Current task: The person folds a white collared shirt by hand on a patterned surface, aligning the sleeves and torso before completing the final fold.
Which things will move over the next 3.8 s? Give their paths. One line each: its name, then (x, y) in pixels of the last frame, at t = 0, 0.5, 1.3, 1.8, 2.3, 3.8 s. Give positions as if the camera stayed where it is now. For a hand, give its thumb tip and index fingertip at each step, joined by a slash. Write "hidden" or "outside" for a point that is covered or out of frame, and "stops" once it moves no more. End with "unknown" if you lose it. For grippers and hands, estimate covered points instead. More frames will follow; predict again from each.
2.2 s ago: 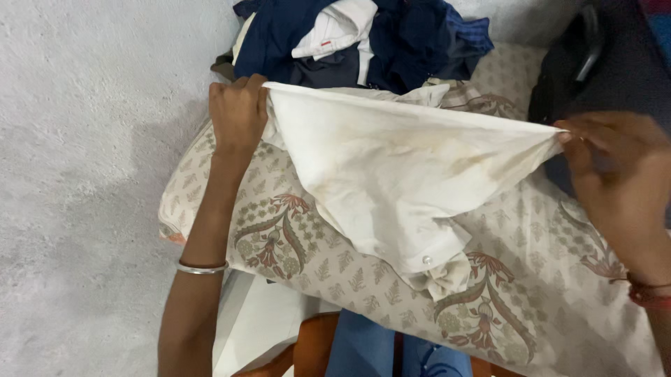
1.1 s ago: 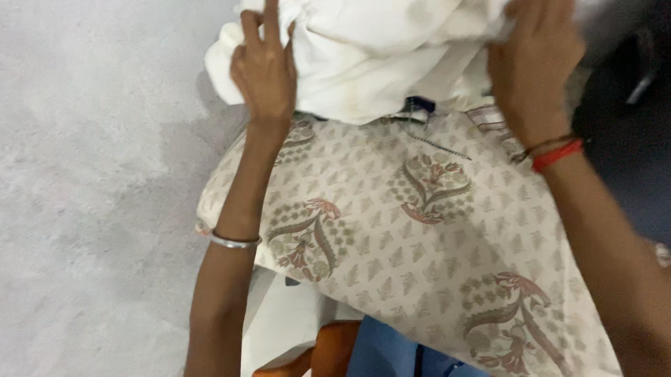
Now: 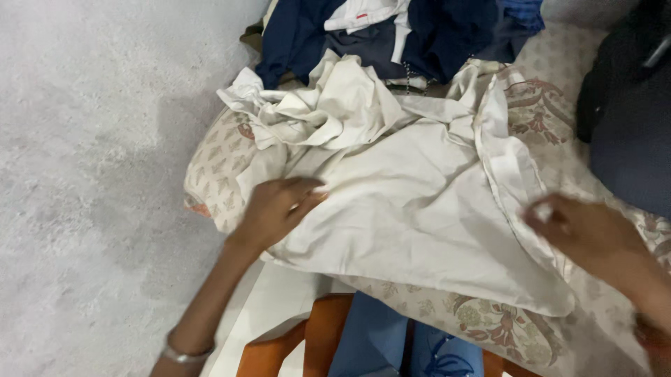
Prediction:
white collared shirt: (404, 194) (421, 194) (407, 191) (407, 194) (406, 181) (420, 157)
left hand: (326, 199)/(323, 191) (382, 130)/(375, 107) (351, 95)/(349, 83) (359, 116)/(367, 102) (368, 63)/(366, 51) (456, 228)/(450, 182)
right hand: (527, 224)/(540, 215) (565, 153)/(566, 154) (599, 65)/(598, 59) (577, 56)/(578, 40) (555, 69)/(563, 62) (568, 243)/(591, 239)

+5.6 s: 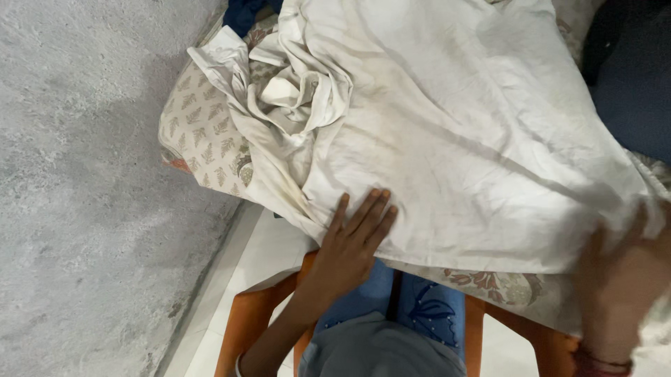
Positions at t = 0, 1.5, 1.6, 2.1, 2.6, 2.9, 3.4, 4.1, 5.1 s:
white collared shirt: (414, 131) (356, 125) (345, 123) (347, 115) (346, 110) (341, 121) (344, 119) (323, 101) (314, 111)
left hand: (365, 243)/(391, 208) (250, 214)/(228, 201) (270, 180)/(246, 167) (254, 179)/(259, 171) (235, 181)/(250, 177) (231, 177)/(240, 182) (210, 164)/(222, 169) (238, 199)/(229, 187) (195, 186)/(184, 180)
right hand: (571, 226)/(594, 208) (251, 61)/(245, 51) (241, 50)/(239, 41) (281, 49)/(260, 37) (275, 78)/(264, 60) (255, 28)/(259, 25) (254, 40)/(261, 33) (206, 130)/(191, 119) (200, 81)/(184, 83)

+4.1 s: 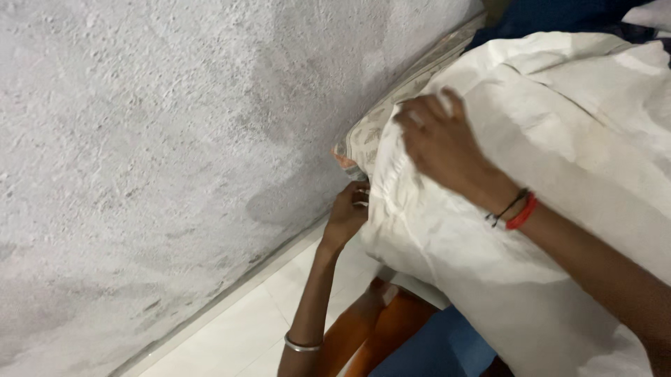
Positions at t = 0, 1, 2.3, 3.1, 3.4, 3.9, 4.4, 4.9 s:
white collared shirt: (545, 188) (532, 195) (537, 202) (569, 240) (577, 234) (568, 251) (568, 260) (573, 247)
left hand: (374, 205)/(373, 188) (357, 178)/(349, 164) (384, 125)/(384, 124) (542, 130)/(532, 95) (534, 146)/(518, 103) (530, 142)/(512, 110) (527, 142)/(510, 121) (544, 142)/(532, 125)
right hand: (407, 139)/(401, 120) (433, 88)/(415, 80) (467, 58)/(482, 64) (571, 79)/(582, 61) (586, 59)/(595, 53) (536, 117)/(551, 106) (567, 128)/(580, 117) outside

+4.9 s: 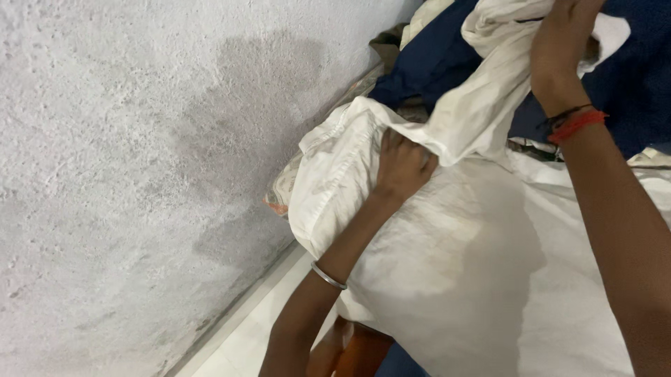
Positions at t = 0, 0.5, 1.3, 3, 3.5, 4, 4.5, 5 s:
white collared shirt: (477, 241) (467, 257) (469, 264) (467, 228) (482, 223) (490, 225) (487, 242) (491, 272)
left hand: (433, 155)/(423, 142) (401, 105)/(412, 114) (483, 176)/(483, 158) unknown
right hand: (559, 6)/outside (452, 121)/(452, 99) outside outside outside outside outside outside

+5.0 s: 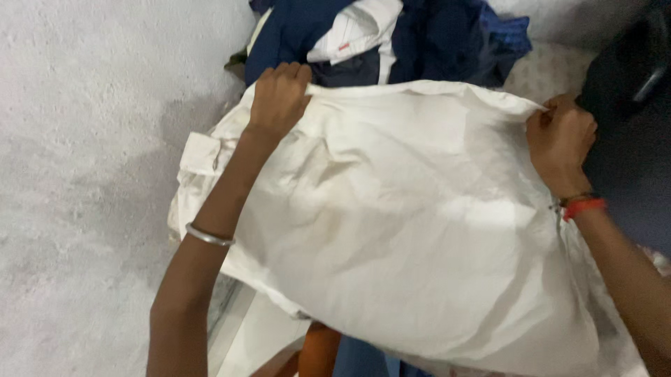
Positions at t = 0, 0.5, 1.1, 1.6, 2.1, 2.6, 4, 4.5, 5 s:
white collared shirt: (383, 209) (383, 227) (385, 227) (375, 217) (385, 224) (379, 228) (366, 214) (375, 216) (364, 202)
left hand: (309, 99)/(304, 83) (296, 162)/(298, 147) (384, 145)/(381, 126) (401, 157)/(396, 126) (394, 153)/(386, 123) (245, 129)/(228, 110) (215, 181)/(218, 181) (231, 115)/(235, 121) (246, 100)/(230, 116)
right hand: (542, 117)/(546, 113) (536, 181)/(548, 182) (512, 127)/(524, 121) (553, 111)/(562, 109) (496, 158)/(522, 132) (371, 165)/(374, 140) (304, 192)/(286, 175) (329, 176)/(327, 169) (346, 133)/(341, 124)

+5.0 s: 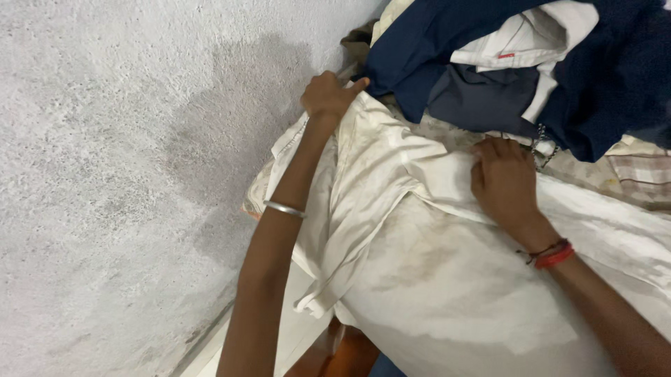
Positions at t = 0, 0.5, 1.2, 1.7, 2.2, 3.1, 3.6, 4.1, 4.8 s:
white collared shirt: (461, 246) (448, 247) (479, 260) (483, 272) (472, 271) (482, 254) (479, 264) (470, 252) (475, 259)
left hand: (364, 84)/(337, 95) (327, 74)/(327, 85) (396, 112)/(395, 90) (486, 200)/(473, 157) (522, 210)/(519, 174) (341, 185)/(337, 177) (321, 179)/(317, 174) (314, 219)/(313, 204) (315, 227)/(304, 210)
right hand: (478, 166)/(474, 153) (478, 174)/(498, 152) (555, 201)/(559, 175) (639, 271)/outside (634, 244)/(665, 217) (371, 239)/(365, 231) (373, 240)/(377, 229) (378, 230)/(381, 219) (394, 216)/(388, 202)

